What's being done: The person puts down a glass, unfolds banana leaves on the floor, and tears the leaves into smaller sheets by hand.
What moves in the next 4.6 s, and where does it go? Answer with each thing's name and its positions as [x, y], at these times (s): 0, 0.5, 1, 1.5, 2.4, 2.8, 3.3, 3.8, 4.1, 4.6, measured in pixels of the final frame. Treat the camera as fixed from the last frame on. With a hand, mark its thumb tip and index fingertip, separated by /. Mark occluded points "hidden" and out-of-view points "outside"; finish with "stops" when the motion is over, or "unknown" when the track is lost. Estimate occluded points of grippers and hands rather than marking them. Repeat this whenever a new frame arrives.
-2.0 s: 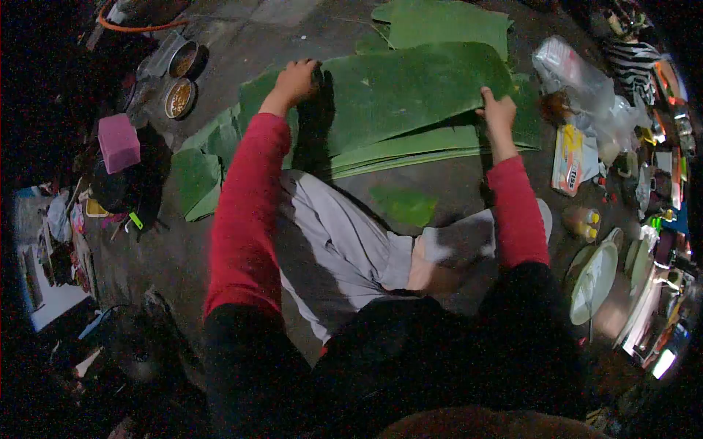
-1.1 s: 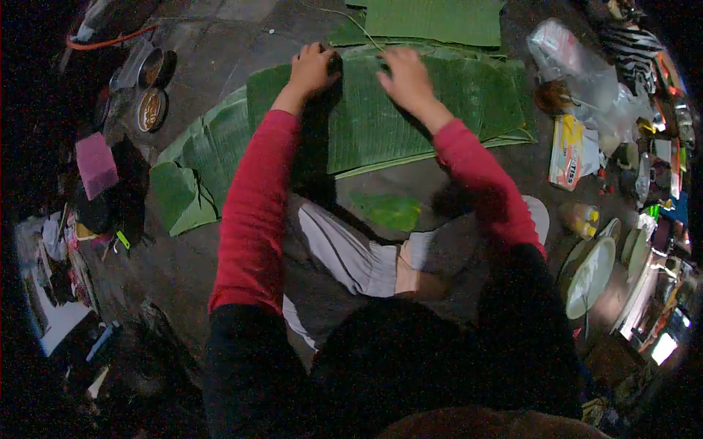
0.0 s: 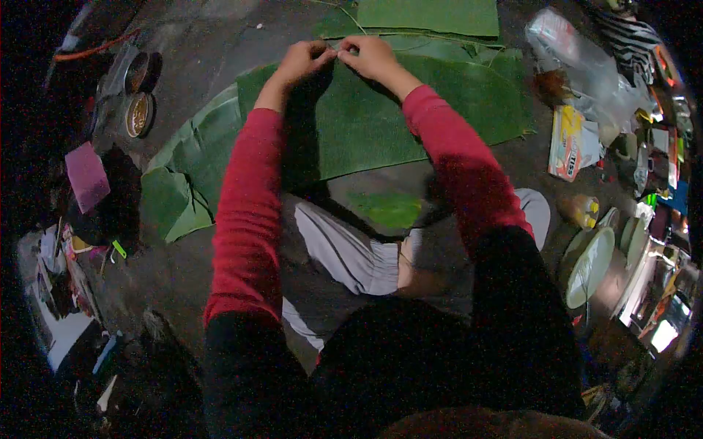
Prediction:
dark green banana leaf section: [379, 115] [373, 117] [373, 116] [368, 105] [269, 103] [302, 75] [410, 9] stops
long dark green banana leaf: [209, 137] [209, 137] [209, 137] [209, 137] [209, 137] [209, 137] [351, 110] [356, 118] stops
left hand: [334, 54]/[329, 53] [340, 55]/[335, 56] [343, 52]/[341, 51] [333, 41]/[324, 39] [210, 32]/[209, 39] unknown
right hand: [335, 55]/[341, 47] [345, 55]/[348, 49] [340, 51]/[350, 49] [374, 48]/[385, 44] [524, 40]/[528, 48] unknown

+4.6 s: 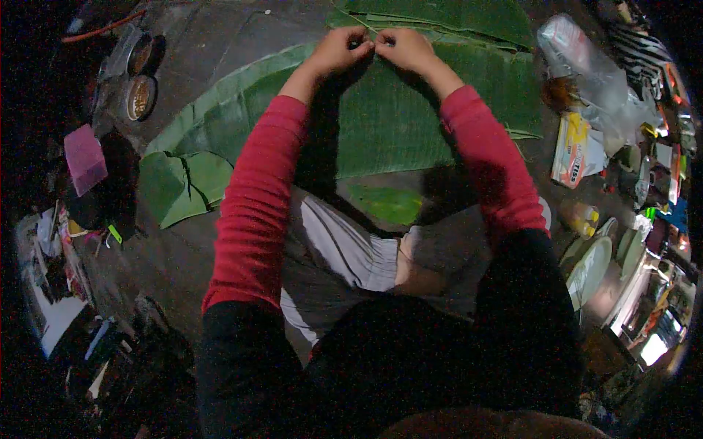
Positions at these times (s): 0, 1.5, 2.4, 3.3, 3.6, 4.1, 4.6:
long dark green banana leaf: [362, 115] [281, 90] [236, 110] stops
torn banana leaf sheet: hidden [558, 90] [430, 77] [459, 57] [361, 29] [349, 80] [345, 76]
left hand: [371, 46]/[363, 45] [160, 58]/[164, 63] [343, 59]/[354, 55] [392, 33]/[370, 37] [357, 117]/[362, 151] [404, 102]/[395, 69] unknown
right hand: [372, 47]/[378, 42] [625, 74]/[625, 70] outside [489, 69]/[492, 72] [434, 54]/[441, 53] [407, 137]/[423, 124] [452, 137]/[452, 139]

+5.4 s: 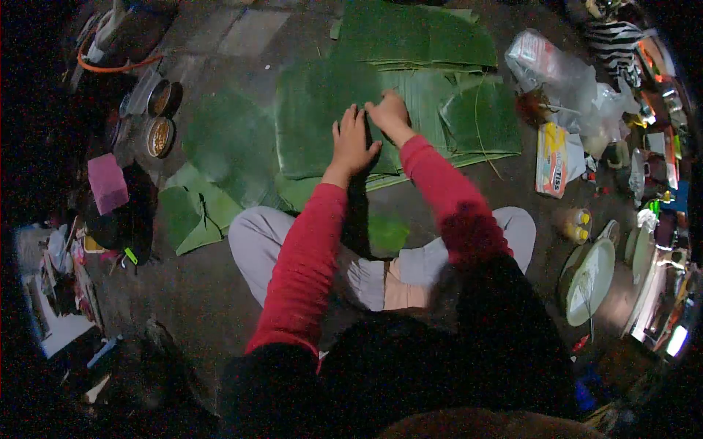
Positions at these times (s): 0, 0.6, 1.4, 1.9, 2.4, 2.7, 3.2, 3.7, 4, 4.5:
long dark green banana leaf: [239, 148] [239, 148] [253, 157] [339, 119] [352, 107] [357, 105] [361, 105] [434, 110] [454, 100] [436, 154]
torn banana leaf sheet: [324, 115] [401, 15] [413, 48] stops
torn banana leaf sheet: hidden hidden hidden hidden hidden hidden hidden [309, 113] [326, 110] [317, 125]
left hand: [379, 142]/[361, 109] [273, 105]/[257, 88] [227, 181]/[214, 180] [292, 174]/[289, 170] [354, 151]/[361, 128] [359, 152]/[364, 131] [357, 147]/[360, 134] [319, 157]/[321, 144] [273, 171]/[277, 154] [364, 146]/[361, 116]
right hand: [371, 100]/[385, 94] [452, 25]/[451, 29] [304, 151]/[312, 144] [391, 82]/[393, 63] [381, 155]/[377, 138] [378, 152]/[379, 143] [376, 144]/[379, 138] [469, 89]/[472, 87] [508, 82]/[511, 80] [395, 195]/[398, 183]

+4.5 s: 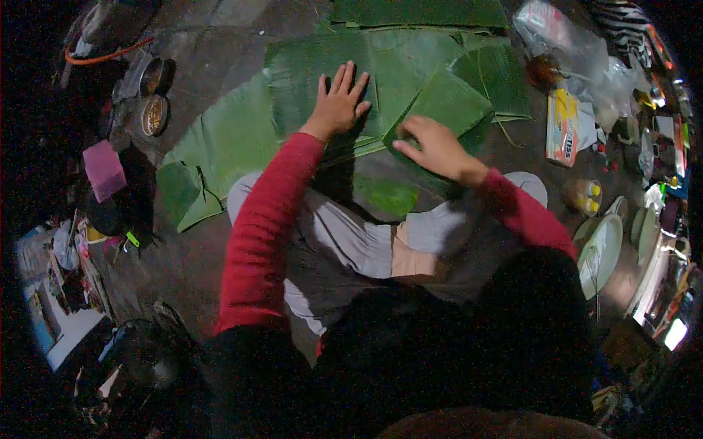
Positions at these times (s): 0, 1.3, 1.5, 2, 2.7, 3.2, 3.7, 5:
long dark green banana leaf: [445, 112] [482, 112] [480, 112] [485, 114] [511, 113] [532, 102] [514, 104] [405, 43]
torn banana leaf sheet: [316, 86] [335, 84] [332, 83] [326, 70] [319, 55] [446, 0] [478, 11] [478, 11]
right hand: [401, 156]/[404, 143] [407, 129]/[404, 124] [408, 125]/[404, 119] [443, 98]/[443, 94] [485, 72]/[482, 77] [461, 77]/[462, 79] [410, 125]/[411, 115] [416, 88]/[424, 78]

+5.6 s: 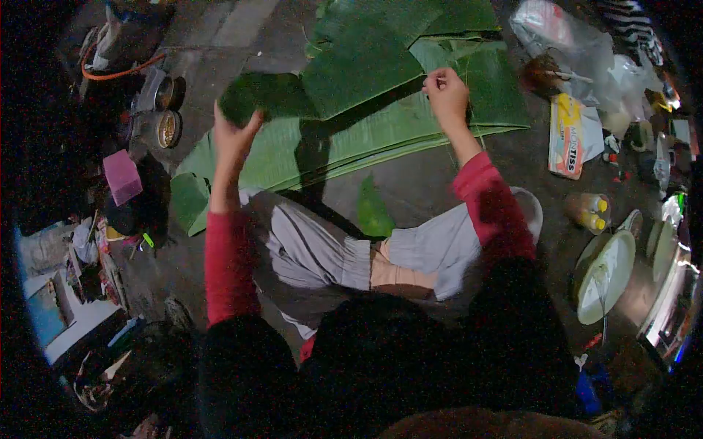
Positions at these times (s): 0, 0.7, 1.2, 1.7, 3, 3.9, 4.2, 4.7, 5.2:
long dark green banana leaf: [346, 71] [366, 108] [368, 110] [373, 121] [368, 119] [399, 26] [373, 5] [378, 24] [378, 24]
left hand: [264, 109]/[245, 91] [387, 81]/[385, 60] [404, 64]/[406, 43] [405, 66]/[406, 44] [380, 103]/[378, 94] [333, 118]/[334, 94] [284, 152]/[278, 136] [427, 429]/[444, 421] outside
right hand: [427, 74]/[430, 76] [409, 36]/[413, 37] [427, 66]/[427, 60] [456, 250]/[456, 245] [391, 109]/[398, 99] [457, 16]/[457, 16] [401, 12]/[398, 17] [453, 86]/[457, 85] [556, 234]/[559, 214]

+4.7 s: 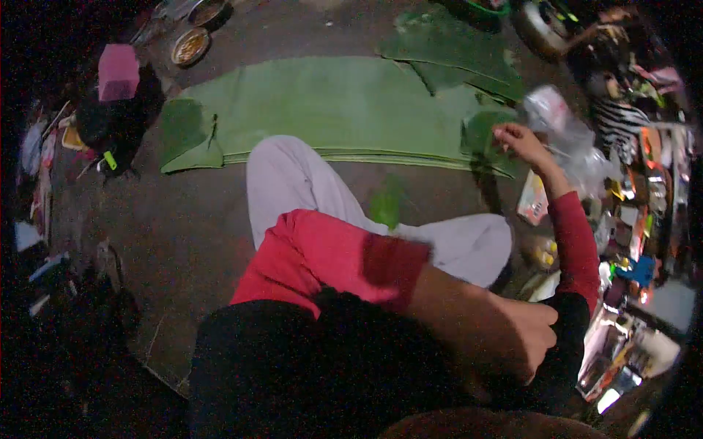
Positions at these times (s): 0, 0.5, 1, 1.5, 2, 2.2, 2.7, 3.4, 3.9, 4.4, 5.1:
long pale green banana leaf: [341, 110] [341, 110] [341, 110] [383, 113] [396, 120] [400, 125] [398, 127] [354, 112] [340, 78] [329, 100] [323, 94]
left hand: [492, 371]/[506, 358] [516, 429]/[522, 423] outside [451, 388]/[502, 352] [472, 399]/[525, 355] [482, 400]/[531, 359] [479, 397]/[521, 359] [389, 353]/[432, 315] [363, 331]/[405, 293] [340, 310]/[378, 278] [422, 111]/[430, 99]
right hand: [498, 131]/[496, 131] [545, 242]/[545, 232] [479, 216]/[479, 206] [466, 144]/[476, 142] [530, 146]/[533, 149] [548, 168]/[548, 171] [494, 159]/[500, 158] [425, 156]/[424, 145] [394, 78]/[399, 73] [373, 134]/[387, 116] [446, 132]/[461, 120]

